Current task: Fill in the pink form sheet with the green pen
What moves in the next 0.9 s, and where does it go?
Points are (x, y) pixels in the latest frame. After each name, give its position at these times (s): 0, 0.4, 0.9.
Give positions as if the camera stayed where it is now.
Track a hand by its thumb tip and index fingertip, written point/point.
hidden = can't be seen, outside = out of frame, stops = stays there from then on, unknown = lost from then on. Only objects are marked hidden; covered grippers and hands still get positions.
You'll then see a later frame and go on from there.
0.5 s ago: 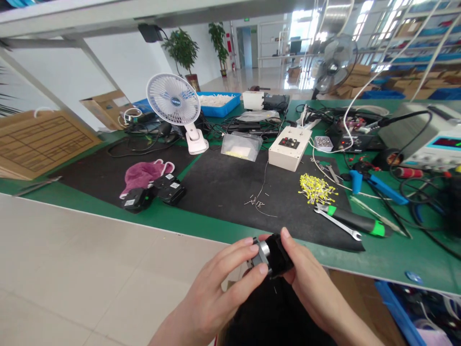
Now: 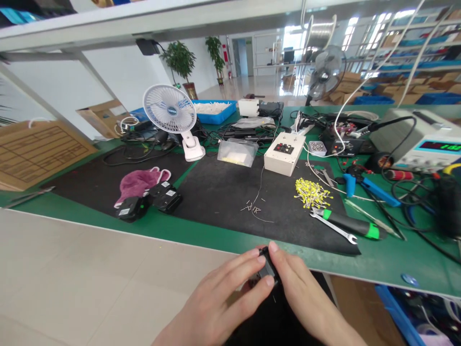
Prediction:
small black housing with silver motor: (266, 267) (261, 270) (231, 282)
left hand: (243, 297)/(268, 285) (242, 301)/(263, 289) (215, 300)/(222, 274)
right hand: (271, 245)/(257, 266) (266, 255)/(249, 255) (246, 292)/(239, 266)

